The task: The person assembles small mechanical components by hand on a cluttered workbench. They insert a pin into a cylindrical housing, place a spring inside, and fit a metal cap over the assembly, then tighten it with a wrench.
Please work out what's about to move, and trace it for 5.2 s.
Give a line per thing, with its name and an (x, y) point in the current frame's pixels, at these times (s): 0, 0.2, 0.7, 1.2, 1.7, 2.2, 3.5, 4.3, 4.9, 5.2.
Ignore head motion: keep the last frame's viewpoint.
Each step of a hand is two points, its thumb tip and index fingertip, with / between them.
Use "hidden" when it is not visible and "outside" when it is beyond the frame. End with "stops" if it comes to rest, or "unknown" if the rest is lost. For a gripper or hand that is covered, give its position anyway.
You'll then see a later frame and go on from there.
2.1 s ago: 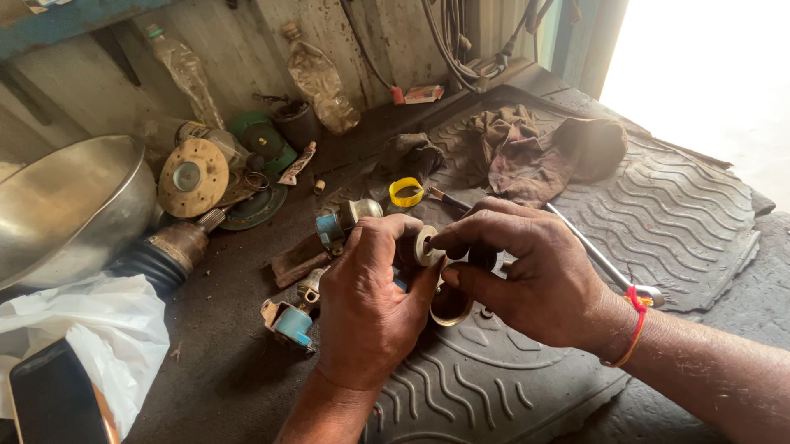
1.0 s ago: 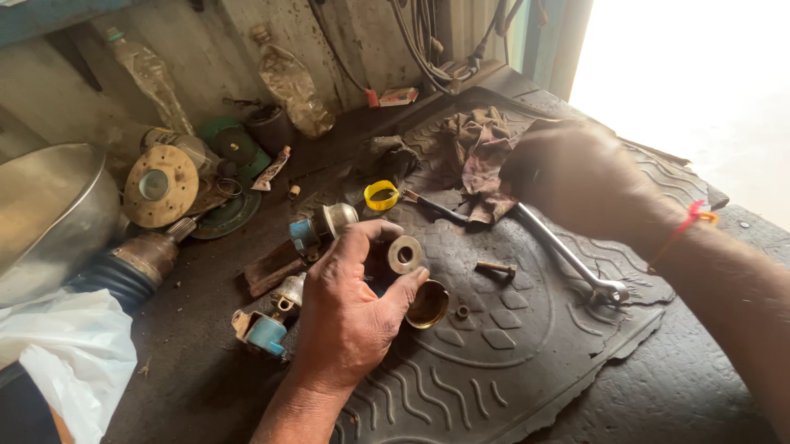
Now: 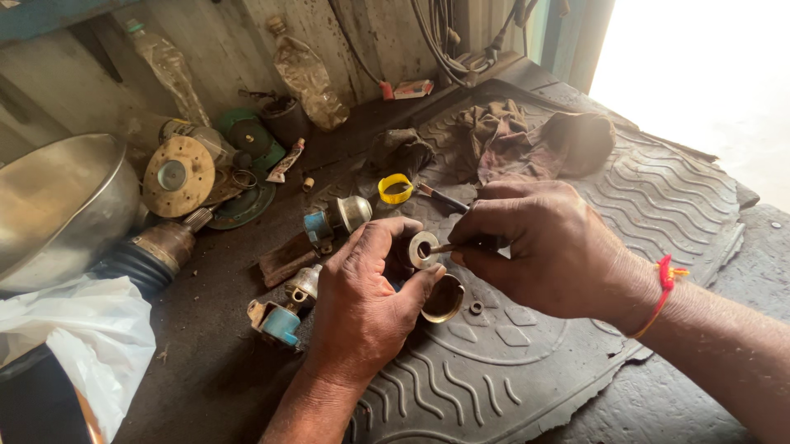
dark metal bolt: (449, 248) (446, 248) (440, 250) (438, 255) hidden hidden (437, 241) (430, 247) (431, 257) (427, 254)
left hand: (438, 267)/(415, 230) (440, 265)/(419, 230) (445, 264)/(426, 230) (447, 272)/(432, 233) (453, 278)/(440, 231) (437, 266)/(429, 223) (429, 263)/(405, 225) (440, 268)/(415, 226) (436, 267)/(423, 228) (437, 270)/(427, 231)
right hand: (461, 258)/(459, 245) (456, 260)/(455, 246) (453, 264)/(449, 254) (448, 268)/(443, 249) (460, 269)/(457, 258) (441, 256)/(449, 263) (452, 242)/(452, 218) (442, 257)/(445, 244) (445, 275)/(437, 260) (448, 270)/(440, 263)

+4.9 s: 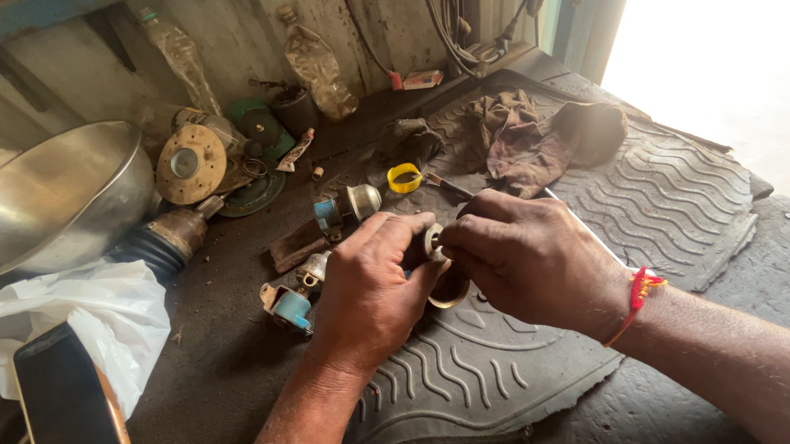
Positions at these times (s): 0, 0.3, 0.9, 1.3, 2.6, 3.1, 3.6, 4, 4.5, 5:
small cylindrical pleated filter: (427, 243) (426, 245) (414, 237) (417, 236) (419, 238) (411, 228) (364, 211) (381, 241) (387, 249) (431, 282)
dark metal bolt: (438, 243) (435, 240) (429, 236) (432, 234) (433, 236) (450, 217) (468, 204) (451, 227) hidden hidden
brown cylindrical bushing: hidden hidden hidden hidden hidden (435, 219) (452, 199) (436, 216) hidden hidden
left hand: (444, 254)/(431, 215) (444, 257)/(435, 218) (434, 259)/(415, 217) (437, 253)/(416, 213) (438, 254)/(415, 222) (429, 242)/(405, 211) (375, 231)/(364, 194) (429, 237)/(430, 214) (436, 240)/(435, 245) (540, 339)/(507, 323)
right hand: (452, 261)/(445, 246) (456, 256)/(448, 250) (442, 227)/(445, 236) (445, 230)/(446, 236) (446, 228)/(448, 234) (467, 210)/(471, 213) (484, 198)/(480, 209) (467, 217)/(456, 232) (452, 250)/(445, 274) (499, 183)/(512, 174)

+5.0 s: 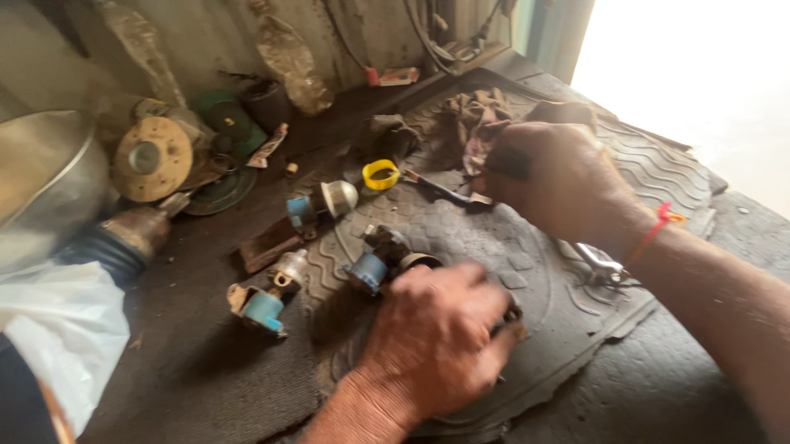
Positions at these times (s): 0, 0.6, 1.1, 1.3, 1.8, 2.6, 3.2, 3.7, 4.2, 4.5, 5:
small cylindrical pleated filter: (415, 280) (474, 325) stops
dome-shaped metal cup: (418, 263) (418, 263) (418, 263) (429, 279) (392, 202) (422, 241) (431, 261) (421, 259) (407, 224) (393, 214) (408, 216)
dark metal bolt: hidden hidden (515, 165) (505, 168) (498, 174) (488, 183) hidden hidden hidden (443, 221) (431, 218)
left hand: (522, 336)/(489, 321) (526, 359)/(490, 273) (415, 316)/(438, 237) (432, 308)/(433, 239) (383, 201)/(393, 196) (429, 274)/(407, 167) (432, 295)/(396, 168) (428, 289)/(392, 170) (394, 207)/(409, 227) (369, 198)/(394, 210) (389, 201)/(414, 217)
right hand: (480, 182)/(493, 173) (480, 187)/(492, 178) (483, 171)/(488, 159) (472, 175)/(476, 166) (453, 198)/(453, 191) (451, 206)/(454, 204) (450, 273)/(418, 263) (492, 285)/(484, 264) (479, 225)/(446, 211) (454, 221)/(446, 220) (446, 218)/(450, 207)

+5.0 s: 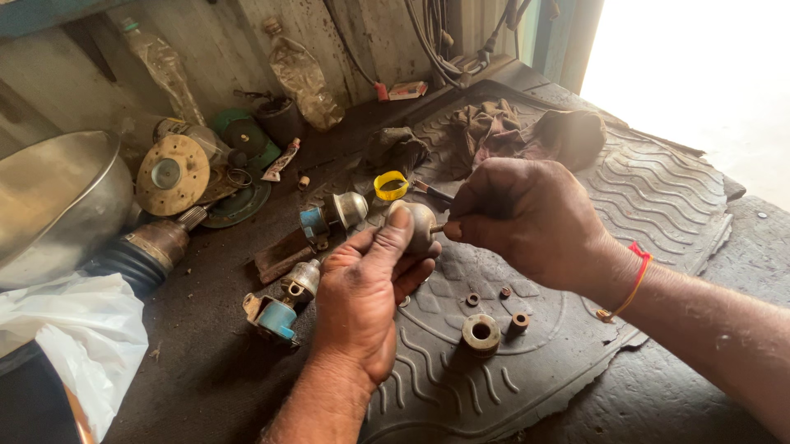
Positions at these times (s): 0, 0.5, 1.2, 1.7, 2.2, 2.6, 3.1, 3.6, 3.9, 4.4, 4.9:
dome-shaped metal cup: (413, 228) (416, 226) (400, 220) (421, 235) (420, 227) (414, 221) (417, 227) (428, 234) stops
dark metal bolt: (438, 229) (437, 232) (429, 246) (425, 234) (420, 221) (414, 223) (416, 230) (429, 240) stops
left hand: (397, 213)/(422, 228) (412, 221)/(426, 226) (391, 215)/(395, 206) (417, 226)/(413, 208) (424, 227)/(435, 202) (409, 228)/(409, 197) (411, 245)/(410, 202) (443, 257)/(431, 209) (453, 260)/(434, 212) (447, 256)/(433, 217) (452, 257)/(444, 211)
right hand: (453, 230)/(457, 218) (446, 235)/(452, 225) (448, 256)/(440, 223) (447, 264)/(432, 191) (447, 250)/(432, 208) (451, 231)/(443, 191) (485, 304)/(467, 298) (453, 239)/(446, 223) (448, 240)/(443, 227) (457, 253)/(441, 236) (455, 257)/(437, 238)

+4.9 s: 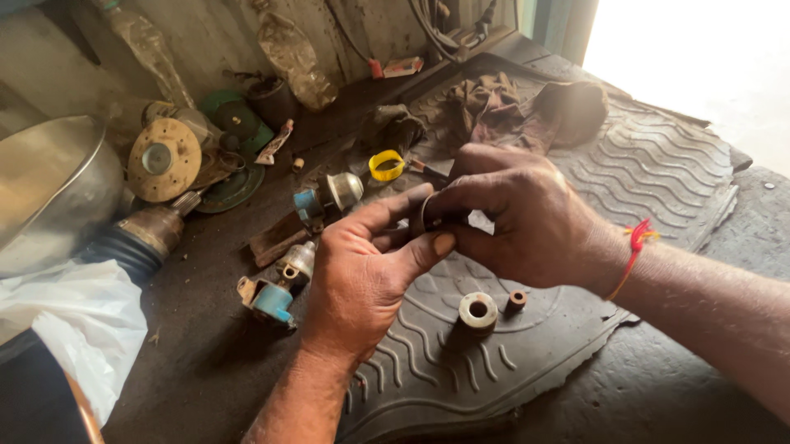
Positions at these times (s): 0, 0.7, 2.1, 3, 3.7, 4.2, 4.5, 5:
small cylindrical pleated filter: (478, 313) (478, 313) (474, 317) (443, 204) (432, 206) (425, 208) stops
dome-shaped metal cup: (427, 216) (423, 217) (394, 192) (415, 202) (437, 218) (423, 198) (415, 191) (412, 200)
dark metal bolt: (427, 222) (430, 223) (396, 193) hidden hidden (426, 207) (424, 204) (419, 201)
left hand: (446, 236)/(438, 189) (414, 223)/(422, 194) (376, 189)/(387, 178) (417, 209)/(422, 192) (422, 213)/(432, 201) (404, 201)/(406, 186) (402, 199)/(410, 186) (412, 204)/(420, 182)
right hand: (451, 236)/(431, 217) (446, 214)/(433, 187) (481, 330)/(468, 328) (450, 228)/(427, 185) (447, 249)/(425, 207) (448, 197)/(418, 189) (450, 196)/(415, 178) (441, 202)/(414, 179)

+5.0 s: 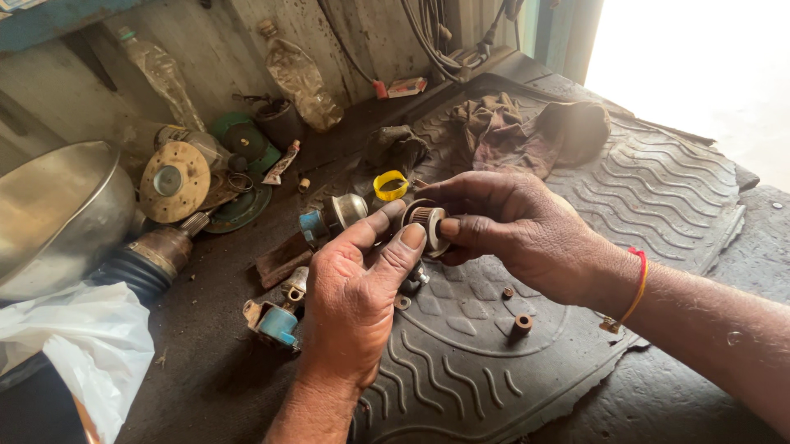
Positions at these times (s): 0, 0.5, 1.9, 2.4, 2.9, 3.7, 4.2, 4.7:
small cylindrical pleated filter: (428, 231) (441, 224) (438, 228) (438, 232) (445, 231) (457, 211) hidden hidden
dome-shaped metal cup: (416, 222) (422, 219) (420, 221) (424, 222) (431, 225) (442, 219) (434, 229) (447, 235)
dark metal bolt: (423, 222) (419, 219) hidden hidden hidden (413, 236) (411, 215) (429, 208)
left hand: (416, 227)/(424, 204) (406, 223)/(420, 202) (423, 240)/(406, 206) (419, 235)/(416, 206) (429, 239)/(420, 209) (406, 235)/(405, 222) (447, 251)/(403, 203) (452, 271)/(423, 194)
right hand: (444, 224)/(418, 200) (446, 214)/(439, 201) (453, 227)/(463, 224) (443, 229)/(411, 203) (451, 229)/(420, 204) (469, 200)/(429, 189) (456, 231)/(422, 201) (458, 253)/(433, 187)

